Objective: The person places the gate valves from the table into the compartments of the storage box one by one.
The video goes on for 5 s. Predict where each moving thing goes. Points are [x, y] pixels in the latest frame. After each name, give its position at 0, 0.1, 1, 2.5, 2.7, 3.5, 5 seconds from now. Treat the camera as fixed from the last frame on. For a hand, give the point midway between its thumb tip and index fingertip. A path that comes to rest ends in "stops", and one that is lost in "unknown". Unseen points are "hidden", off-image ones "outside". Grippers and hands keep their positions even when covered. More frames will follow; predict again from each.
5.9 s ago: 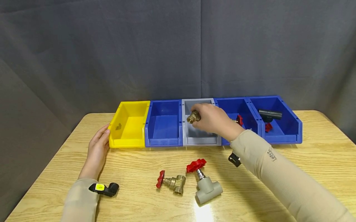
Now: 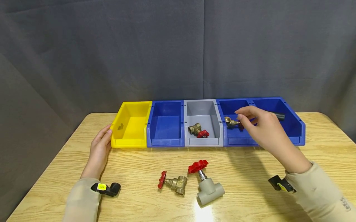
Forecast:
left hand: [117, 125] [117, 125] [116, 125] [117, 125] [117, 125] [106, 124] [130, 112]
right hand: [234, 115] [237, 114] [273, 106] [300, 114] [296, 116] [291, 120] [291, 120]

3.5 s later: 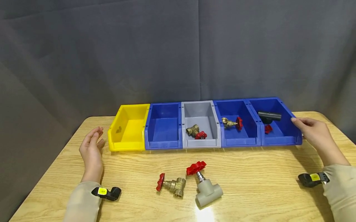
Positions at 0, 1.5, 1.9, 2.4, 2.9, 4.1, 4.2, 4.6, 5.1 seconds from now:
left hand: [104, 128] [127, 115] [147, 124] [174, 142] [187, 156] [190, 181] [190, 184] [188, 191] [186, 190]

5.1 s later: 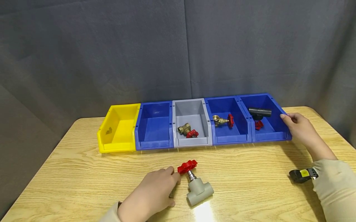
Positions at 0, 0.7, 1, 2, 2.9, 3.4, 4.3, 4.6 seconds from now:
larger brass gate valve with red handwheel: [169, 187] [167, 188] [163, 187] [162, 180] [159, 168] [156, 162] [152, 143] [151, 137]
left hand: [177, 190] [166, 189] [165, 187] [169, 180] [166, 165] [164, 160] [159, 140] [160, 133]

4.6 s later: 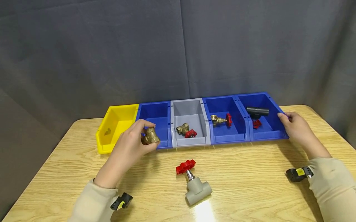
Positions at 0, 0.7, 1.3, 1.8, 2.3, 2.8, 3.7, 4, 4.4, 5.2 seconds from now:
larger brass gate valve with red handwheel: [149, 137] [147, 126] [151, 119] [153, 119] [154, 122] [155, 126] [158, 129] [159, 128] [160, 128] [155, 132]
left hand: [158, 133] [157, 124] [161, 115] [161, 117] [163, 123] [163, 128] [164, 132] stops

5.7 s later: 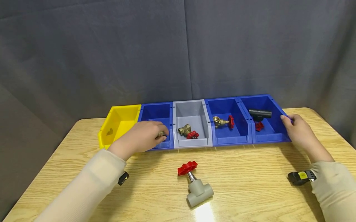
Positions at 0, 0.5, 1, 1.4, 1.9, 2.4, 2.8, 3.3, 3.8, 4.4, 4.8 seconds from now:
left hand: [169, 136] [172, 143] [180, 155] [186, 163] [196, 173] [203, 183] [204, 187] [205, 190] [209, 190] [207, 190] [205, 190]

